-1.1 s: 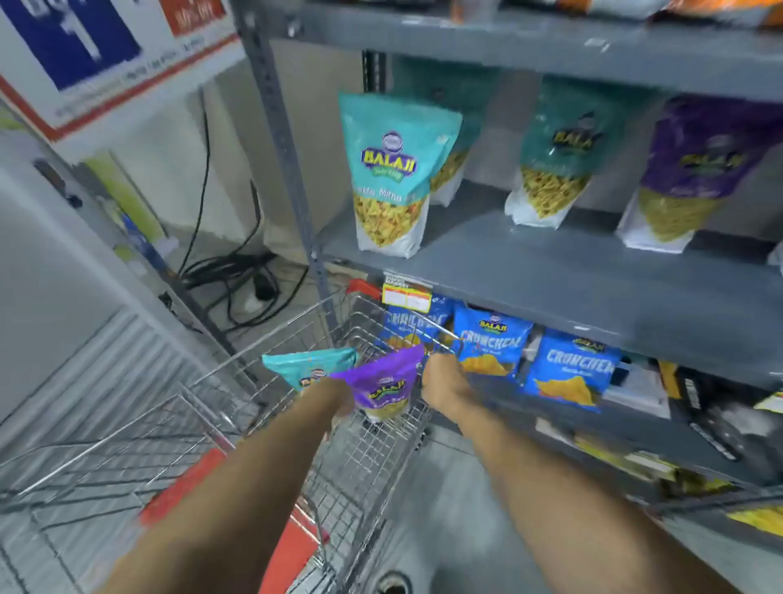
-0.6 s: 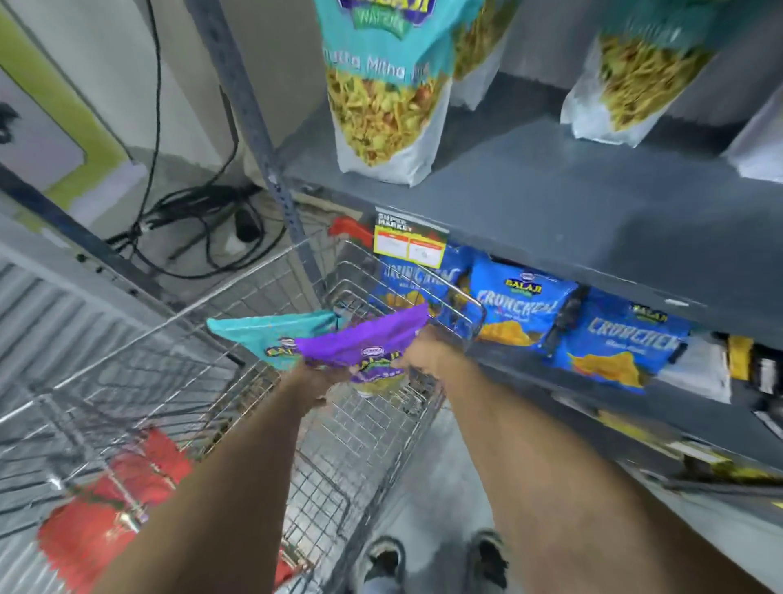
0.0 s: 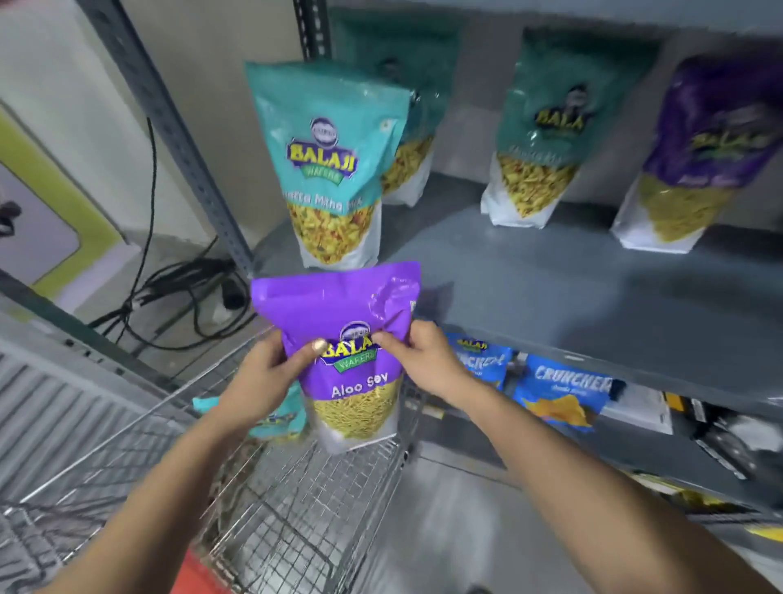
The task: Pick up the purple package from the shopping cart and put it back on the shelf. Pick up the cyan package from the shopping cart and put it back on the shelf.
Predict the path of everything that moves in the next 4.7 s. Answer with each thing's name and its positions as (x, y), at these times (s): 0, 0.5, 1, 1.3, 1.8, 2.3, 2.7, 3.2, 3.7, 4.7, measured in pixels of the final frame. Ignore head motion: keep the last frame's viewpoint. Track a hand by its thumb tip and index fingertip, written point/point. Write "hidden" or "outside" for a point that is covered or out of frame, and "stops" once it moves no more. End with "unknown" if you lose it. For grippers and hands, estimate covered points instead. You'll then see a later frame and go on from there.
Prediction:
purple Balaji Aloo Sev snack pouch: (347, 358) (650, 235) outside outside outside stops
cyan Balaji Khatta Mitha snack pouch: (272, 416) (272, 416) (272, 416) (272, 416) (272, 416) (262, 414) (262, 412) (308, 335) (540, 189) (534, 208)
left hand: (325, 343)/(326, 344) (653, 175)/(618, 179) outside/(771, 192) outside/(763, 202) (367, 360)/(362, 370) (261, 447)/(240, 432) (252, 438)/(245, 420) (292, 323)/(287, 311) (508, 155)/(506, 143) (481, 271)/(479, 245)
right hand: (370, 336)/(377, 348) (765, 189)/(698, 231) outside outside (534, 317)/(544, 315) (303, 421)/(320, 377) (298, 401)/(304, 414) (371, 304)/(380, 337) (623, 110)/(603, 180) (511, 280)/(542, 245)

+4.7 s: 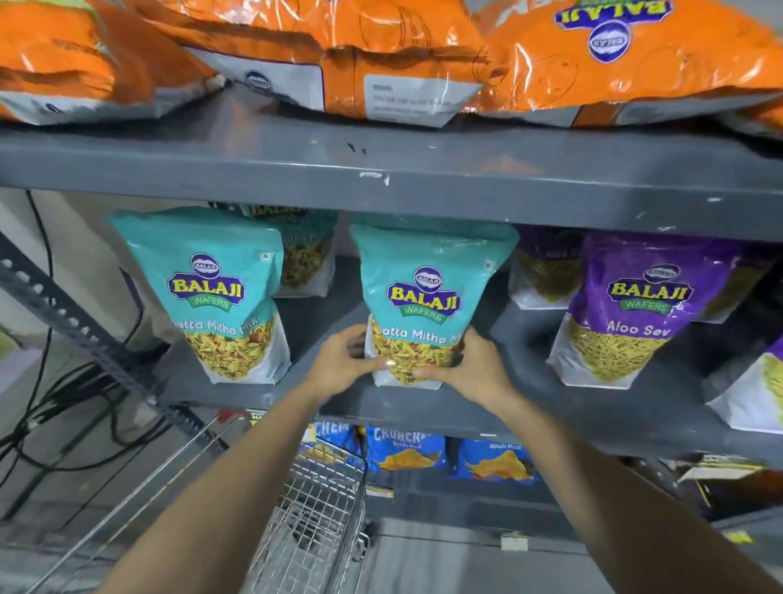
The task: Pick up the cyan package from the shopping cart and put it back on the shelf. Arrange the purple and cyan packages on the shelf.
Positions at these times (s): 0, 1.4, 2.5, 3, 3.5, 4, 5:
purple Balaji Aloo Sev snack pouch: (636, 309) (627, 313) (631, 325) (635, 324) (635, 324) (635, 324) (626, 327)
cyan Balaji Khatta Mitha snack pouch: (423, 304) (413, 309) (413, 309) (413, 309) (415, 306) (417, 308) (400, 307)
left hand: (389, 365)/(385, 337) (600, 380)/(575, 361) (601, 389)/(567, 348) (526, 408)/(511, 389) (402, 391)/(378, 345) (404, 386)/(360, 356) (581, 406)/(554, 376)
right hand: (415, 374)/(440, 331) (611, 387)/(633, 350) (620, 389)/(622, 352) (640, 402)/(658, 386) (416, 397)/(438, 346) (437, 394)/(466, 347) (604, 407)/(635, 372)

